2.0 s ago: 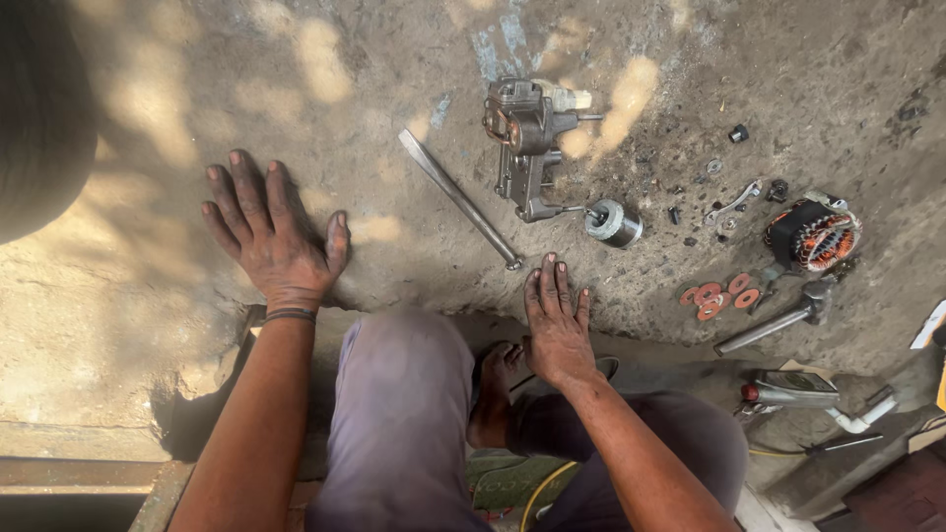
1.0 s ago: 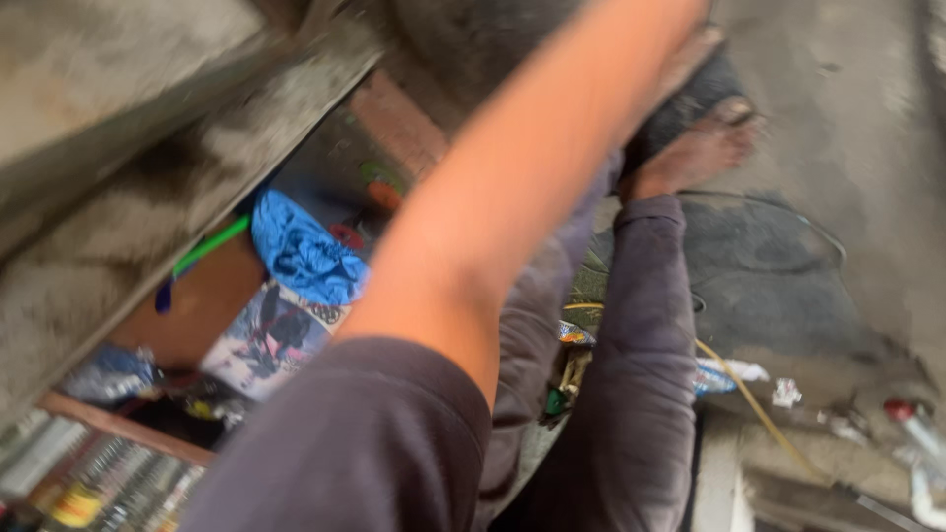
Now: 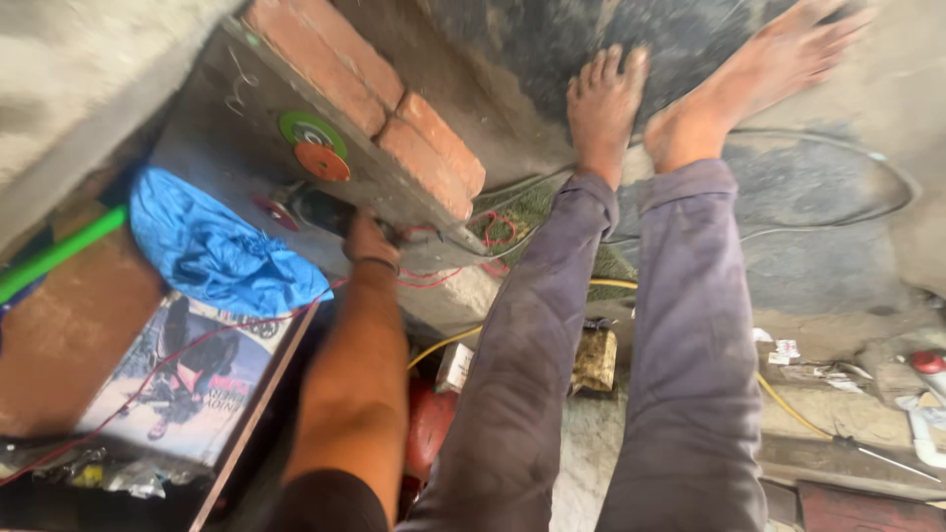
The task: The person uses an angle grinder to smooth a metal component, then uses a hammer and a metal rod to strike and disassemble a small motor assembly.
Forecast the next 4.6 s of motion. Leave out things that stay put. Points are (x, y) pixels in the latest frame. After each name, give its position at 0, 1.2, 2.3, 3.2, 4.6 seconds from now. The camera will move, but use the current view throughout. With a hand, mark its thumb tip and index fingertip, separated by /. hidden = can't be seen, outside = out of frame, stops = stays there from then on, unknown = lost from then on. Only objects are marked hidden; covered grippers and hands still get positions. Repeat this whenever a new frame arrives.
angle grinder with red disc: (325, 213) outside outside outside outside
left hand: (371, 198)/(370, 204) (896, 393)/outside outside outside outside
right hand: (804, 55)/(834, 15) outside outside outside outside

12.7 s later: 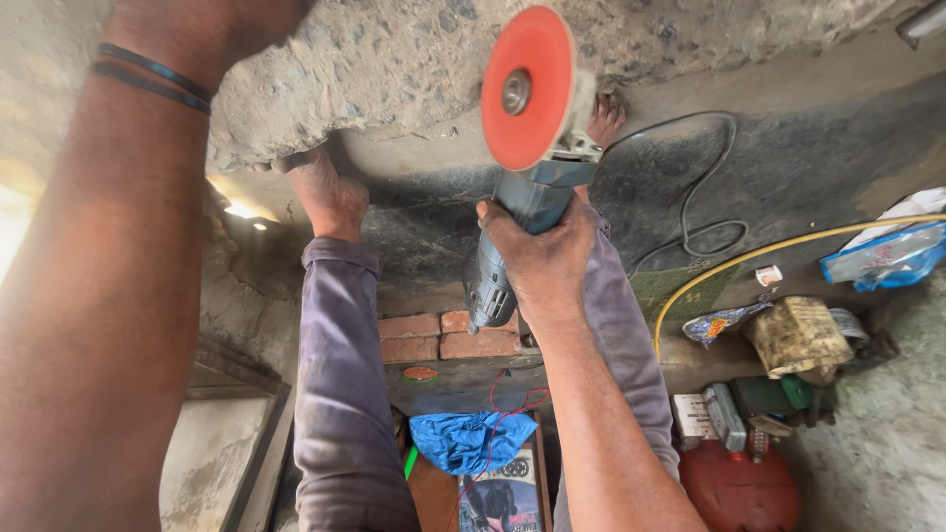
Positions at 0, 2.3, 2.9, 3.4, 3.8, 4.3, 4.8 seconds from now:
angle grinder with red disc: (529, 185) (537, 173) (552, 207) (418, 273) (348, 369) (438, 418) (439, 417)
right hand: (485, 208)/(518, 179) (501, 183)/(527, 156) (525, 207)/(543, 184) (430, 280)/(444, 248) (407, 319)/(408, 303) (407, 299)/(424, 292) (429, 311)/(437, 297)

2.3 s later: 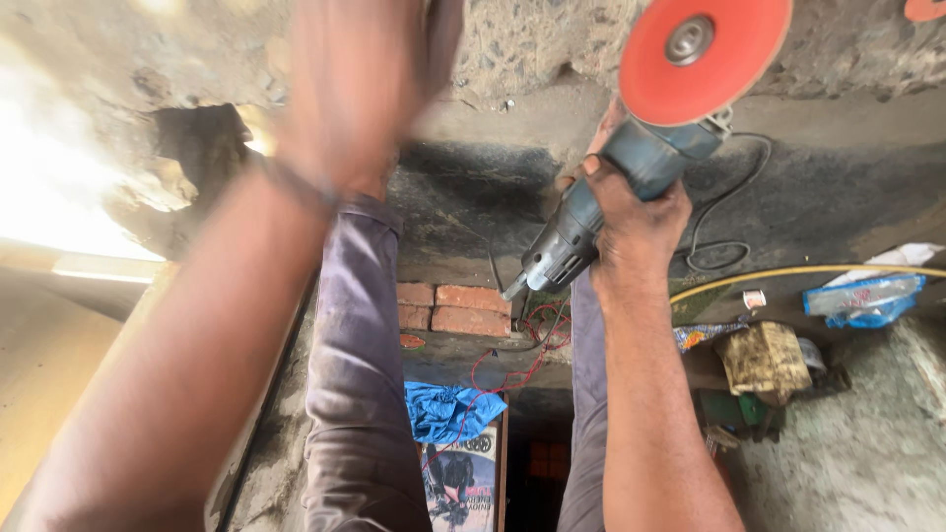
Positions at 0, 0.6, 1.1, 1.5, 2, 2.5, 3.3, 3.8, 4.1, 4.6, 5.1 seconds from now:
angle grinder with red disc: (639, 160) (641, 199) (494, 241) (358, 326) (422, 389) (422, 388) (415, 397) stops
left hand: (443, 52)/(432, 25) (524, 317)/(536, 244) (534, 344)/(472, 269) (435, 327)/(450, 323) (430, 368)/(439, 365) (428, 366)/(455, 355) (410, 276)/(407, 275) unknown
right hand: (592, 164)/(618, 142) (605, 193)/(622, 174) (494, 248)/(510, 219) (446, 284)/(448, 268) (447, 264)/(463, 260) (465, 280)/(473, 268) (487, 296)/(489, 284) (577, 239)/(578, 237) (911, 155)/outside outside (895, 236)/(891, 249)

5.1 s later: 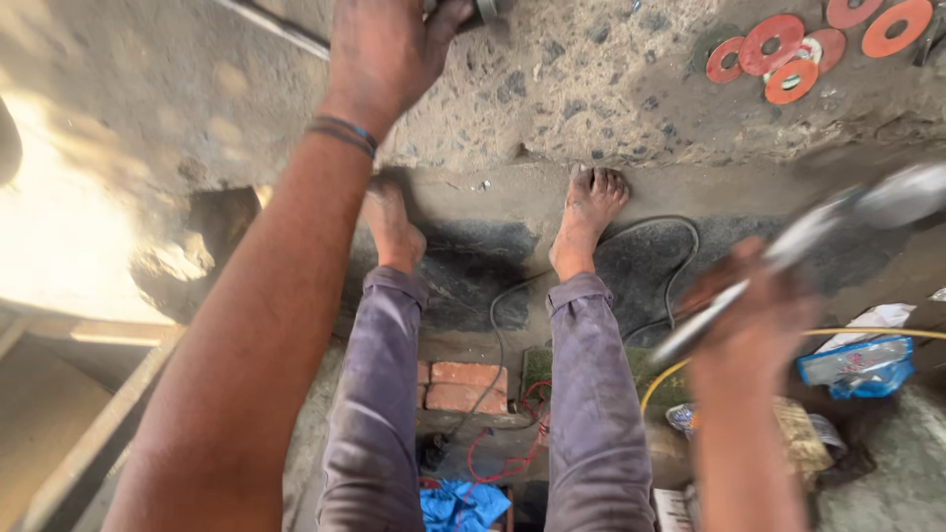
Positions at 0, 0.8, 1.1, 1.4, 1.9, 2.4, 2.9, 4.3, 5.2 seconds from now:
cylindrical motor rotor: (479, 37) (501, 17) stops
metal-handled hammer: (798, 244) (550, 350) (558, 326) (555, 308) (611, 311) (589, 304) (596, 298) (711, 309) (780, 314)
steel chisel rod: (278, 27) (278, 27) outside (367, 73) hidden outside outside (615, 39) (713, 6)
right hand: (747, 245)/(749, 256) (512, 361)/(517, 368) (522, 326)/(530, 336) (512, 304)/(521, 316) (560, 299)/(567, 314) (544, 303)/(551, 316) (549, 299)/(554, 314) (614, 312)/(626, 338) (673, 326)/(682, 343)

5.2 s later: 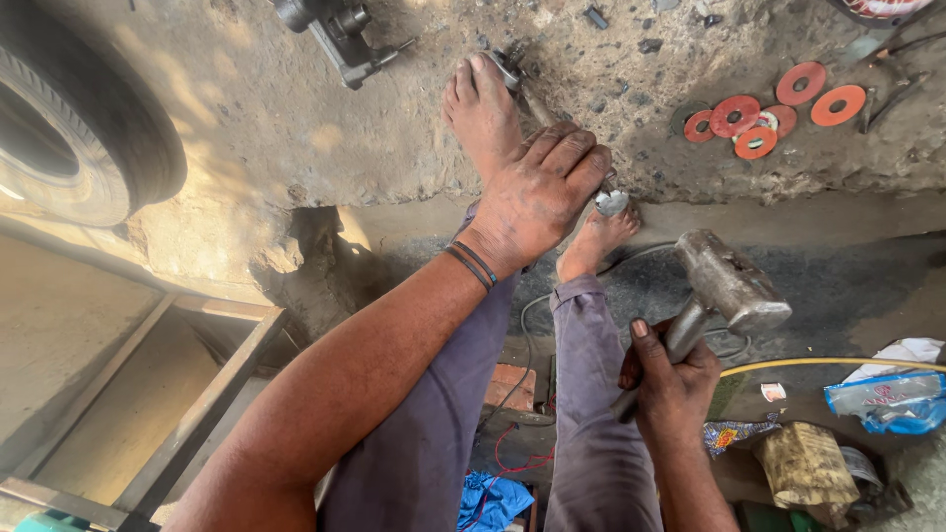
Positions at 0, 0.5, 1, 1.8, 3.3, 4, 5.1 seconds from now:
cylindrical motor rotor: (501, 69) (501, 69) (501, 69) (501, 69) (501, 69) (533, 18) hidden
metal-handled hammer: (695, 318) (713, 317) outside (685, 278) (677, 297) (692, 308) (687, 305)
steel chisel rod: (562, 136) (554, 16) (532, 93) (420, 27) hidden (345, 30) (345, 30)
left hand: (592, 177)/(605, 151) (582, 20)/(550, 27) (588, 104)/(580, 72) (511, 22)/(495, 9) (525, 14)/(525, 7) (517, 27)/(510, 2) outside/(497, 15)
right hand: (639, 328)/(647, 343) (659, 323)/(666, 338) (769, 271)/(785, 281) (642, 301)/(653, 312) (637, 330)/(649, 342) (648, 330)/(661, 344) (647, 329)/(661, 345)

